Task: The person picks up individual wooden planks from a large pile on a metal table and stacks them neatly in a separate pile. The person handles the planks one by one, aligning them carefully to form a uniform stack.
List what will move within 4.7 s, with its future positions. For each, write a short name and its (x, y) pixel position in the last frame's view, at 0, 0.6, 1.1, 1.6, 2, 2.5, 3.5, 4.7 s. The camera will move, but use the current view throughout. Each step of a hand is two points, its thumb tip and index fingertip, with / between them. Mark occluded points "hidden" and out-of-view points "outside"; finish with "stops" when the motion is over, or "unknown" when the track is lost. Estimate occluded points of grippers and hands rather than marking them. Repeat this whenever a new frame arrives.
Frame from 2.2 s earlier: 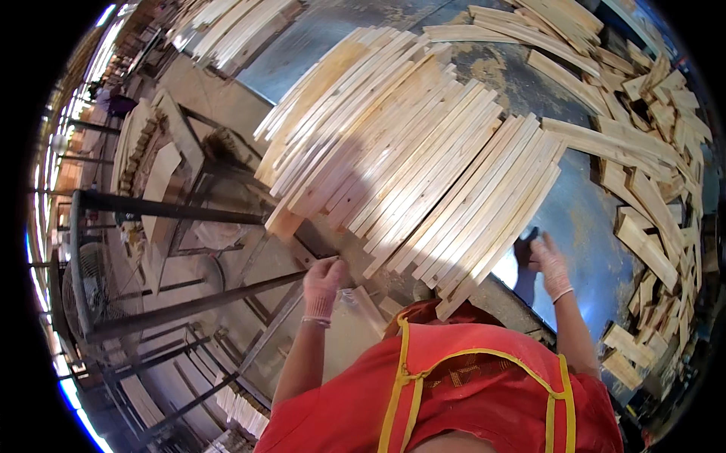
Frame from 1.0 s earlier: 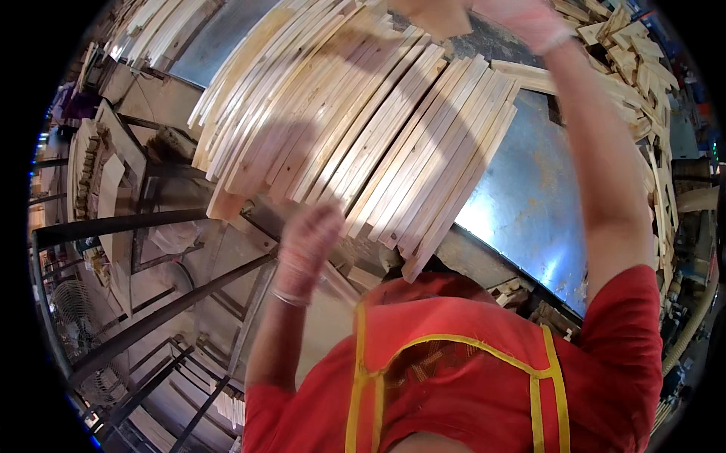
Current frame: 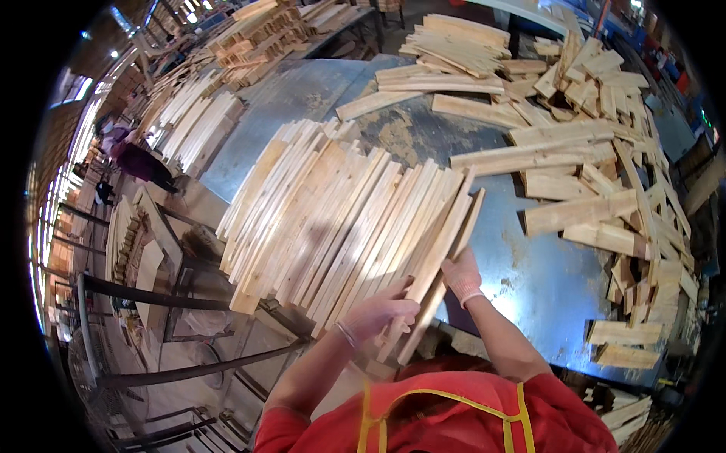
pale wooden plank: (446, 272) (393, 224) (364, 217) (300, 235) (298, 230) hidden hidden hidden
tan wooden plank: (431, 260) (383, 243) hidden hidden hidden hidden hidden hidden
light pine plank: hidden hidden hidden hidden (480, 121) (480, 121) (480, 121) (444, 146)
light pine plank: hidden hidden hidden hidden (516, 147) (516, 147) (516, 147) (456, 162)
left hand: (408, 299)/(406, 283) (350, 306)/(333, 278) (304, 338)/(279, 319) (244, 302)/(229, 299) (356, 326)/(340, 297) (436, 323)/(438, 300) (319, 248)/(324, 228) (398, 215)/(414, 196)
right hand: (447, 260)/(460, 254) (389, 239)/(370, 218) (387, 240)/(369, 198) (316, 231)/(323, 230) (433, 300)/(457, 288) (441, 293)/(440, 295) (310, 207)/(328, 223) (421, 184)/(446, 172)

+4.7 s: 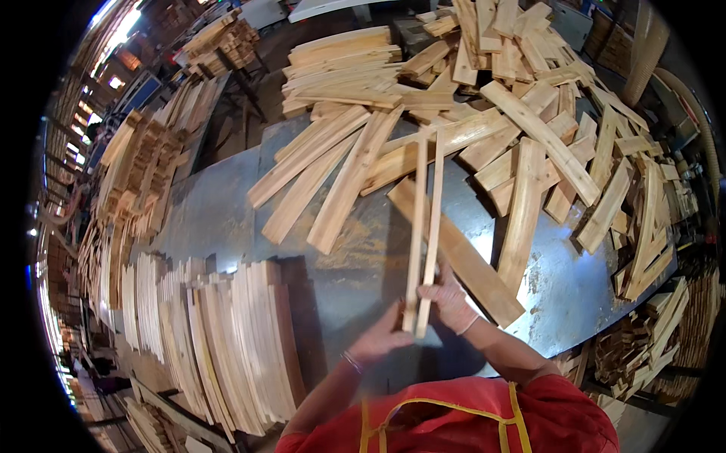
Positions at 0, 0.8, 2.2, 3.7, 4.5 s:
light pine plank: (416, 232) (284, 331) (290, 349) hidden hidden
light pine plank: (432, 232) (297, 325) (300, 346) hidden hidden
brown wooden plank: (456, 251) (456, 251) (342, 352) (313, 359) hidden
wide pine plank: (522, 215) (522, 215) (360, 334) (329, 360) hidden
yellowish wooden plank: (542, 142) (542, 142) (542, 142) (484, 279) (383, 330)
pale pine plank: hidden hidden (603, 283) (601, 268) (387, 356)
left hand: (416, 335)/(411, 295) (319, 386)/(290, 371) (343, 381)/(345, 371) (472, 319)/(471, 311) (404, 370)/(381, 350)
right hand: (420, 293)/(428, 251) (309, 364)/(306, 332) (362, 337)/(354, 324) (548, 246)/(554, 227) (388, 306)/(392, 298)

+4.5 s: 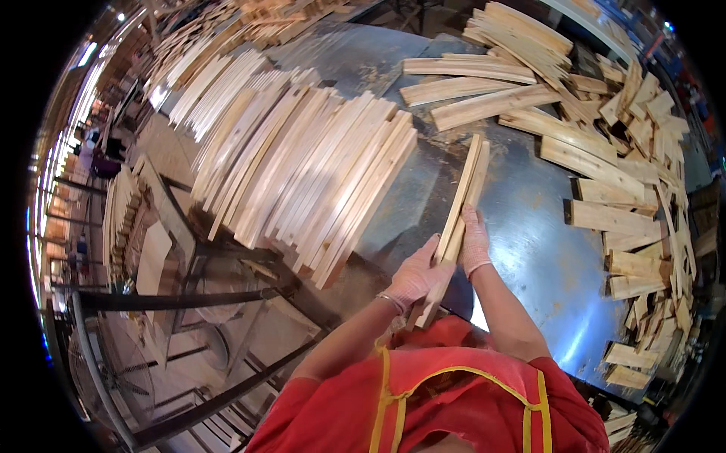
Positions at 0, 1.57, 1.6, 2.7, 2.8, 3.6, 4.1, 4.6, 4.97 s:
yellowish wooden plank: (453, 221) (412, 174) (412, 174) hidden hidden hidden hidden hidden hidden
pale pine plank: (463, 229) (420, 188) (420, 188) hidden hidden hidden hidden hidden hidden
smooth tan plank: (592, 170) (549, 267) (546, 267) (389, 198) (387, 204) (386, 202) hidden hidden hidden
broad pine plank: hidden (584, 196) (584, 196) (584, 196) (584, 196) (547, 190) (669, 105) (669, 105) hidden
long golden plank: hidden (674, 285) (668, 288) (656, 300) (656, 300) (656, 300) (652, 294) (614, 273) (561, 266)
knotty golden plank: hidden (639, 296) (639, 296) (639, 296) (639, 296) (639, 296) (639, 296) (639, 296) (600, 290)
left hand: (449, 265)/(435, 239) (515, 308)/(526, 271) (511, 311)/(523, 275) (366, 257)/(362, 230) (363, 255)/(360, 228) (442, 242)/(436, 230) (425, 267)/(422, 251) (555, 280)/(554, 277) (539, 282)/(535, 268)
right hand: (468, 206)/(467, 209) (626, 288)/(644, 292) (623, 298)/(642, 304) (389, 234)/(386, 228) (463, 199)/(466, 193) (513, 268)/(503, 250) (635, 292)/(647, 295) (625, 289)/(623, 284) (602, 291)/(603, 288)

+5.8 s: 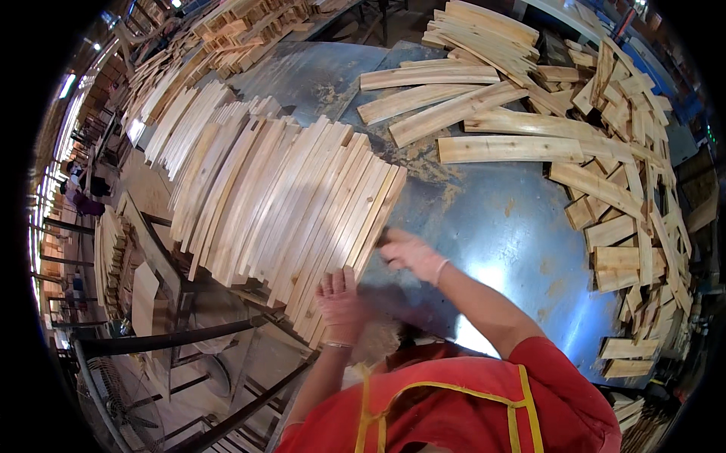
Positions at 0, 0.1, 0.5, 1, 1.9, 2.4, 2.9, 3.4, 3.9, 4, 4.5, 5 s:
long knotty pine plank: (510, 149) (510, 149) (501, 152) (450, 244) (375, 263) (397, 228) (500, 211) (653, 114) stops
honey-colored plank: hidden hidden hidden hidden (627, 209) (627, 209) (627, 209) (622, 186) (570, 230) (542, 240) (373, 244) (403, 250)
tan pine plank: hidden hidden hidden hidden hidden hidden (646, 293) (646, 293) (646, 293) (646, 293) (640, 288) (614, 280)
left hand: (360, 291)/(349, 270) (355, 291)/(345, 272) (347, 293)/(344, 278) (416, 323)/(404, 294) (335, 351)/(344, 340) (361, 329)/(345, 284) (455, 317)/(446, 272) (508, 332)/(511, 298) (520, 287)/(519, 280) (500, 296)/(500, 289) (341, 336)/(328, 327) (477, 306)/(475, 272)
right hand: (385, 256)/(383, 249) (442, 212)/(446, 216) (527, 147)/(525, 146) (461, 244)/(457, 244) (385, 264)/(387, 251) (372, 281)/(366, 269) (472, 282)/(467, 264) (615, 229)/(631, 215) (560, 268)/(546, 252) (525, 277)/(511, 266) (588, 300)/(603, 295) (543, 316)/(538, 304)

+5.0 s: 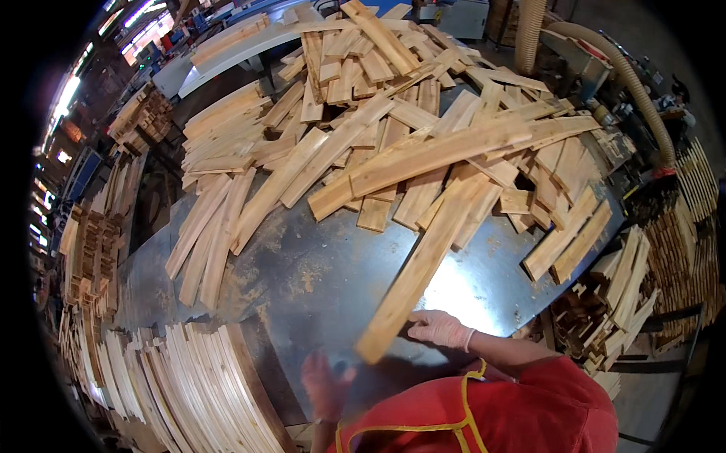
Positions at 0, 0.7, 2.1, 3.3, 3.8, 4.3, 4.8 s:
tan pine plank: (422, 266) (315, 332) (251, 378) hidden hidden hidden hidden
yellow pine plank: (442, 156) (380, 251) (264, 377) hidden hidden hidden hidden
streaked pine plank: hidden hidden (393, 161) (297, 320) (267, 383) hidden hidden
orange-brown plank: hidden hidden hidden (324, 259) (321, 324) (428, 203) (366, 206)
left hand: (353, 370)/(325, 350) (345, 383)/(357, 371) (336, 358)/(309, 338) (347, 390)/(331, 378) (316, 393)/(298, 386) (282, 398)/(263, 389) (367, 295)/(333, 269)
right hand: (410, 334)/(408, 320) (400, 254)/(386, 261) (395, 183)/(407, 171) (335, 335)/(336, 300) (341, 364)/(343, 330) (424, 219)/(427, 190) (430, 224)/(426, 191)

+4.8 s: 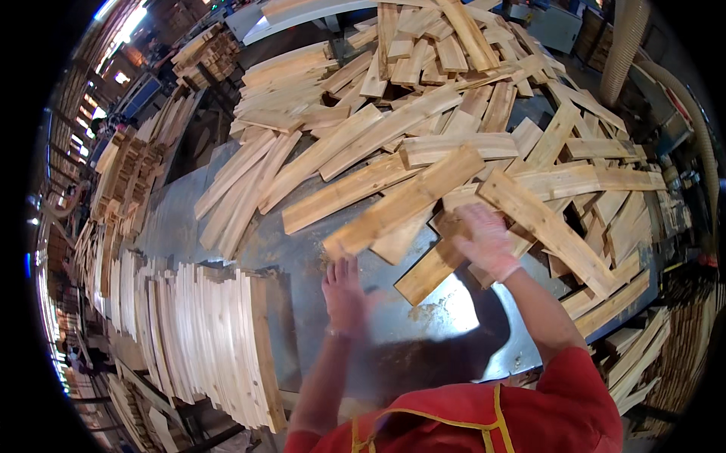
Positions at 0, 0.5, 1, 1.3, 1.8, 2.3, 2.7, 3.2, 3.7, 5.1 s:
orange-brown plank: (403, 202) (360, 235) (335, 293) (337, 287) (337, 297) (267, 342) (267, 357) (267, 357) (267, 357) hidden
pale knotty plank: (547, 232) (469, 272) (246, 411) (217, 396) (232, 371) (204, 372) hidden hidden hidden hidden
blond wooden plank: hidden hidden hidden hidden hidden (251, 340) (241, 324) (220, 346) (204, 333) hidden
wide pale plank: hidden hidden hidden hidden hidden hidden hidden hidden (368, 210) (444, 222)
left hand: (378, 292)/(351, 257) (328, 271)/(319, 246) (337, 390)/(326, 366) (286, 386)/(275, 375) (280, 397)/(261, 388) (284, 394)/(273, 387) (244, 369)/(244, 368) (239, 373)/(232, 370) (197, 344)/(200, 351) (380, 275)/(372, 261)
right hand: (463, 239)/(470, 203) (510, 286)/(515, 259) (337, 319)/(338, 301) (353, 300)/(323, 264) (332, 308)/(340, 298) (248, 269)/(254, 267) (256, 273)/(260, 268) (234, 285)/(232, 268) (276, 349)/(294, 325) (453, 203)/(454, 200)

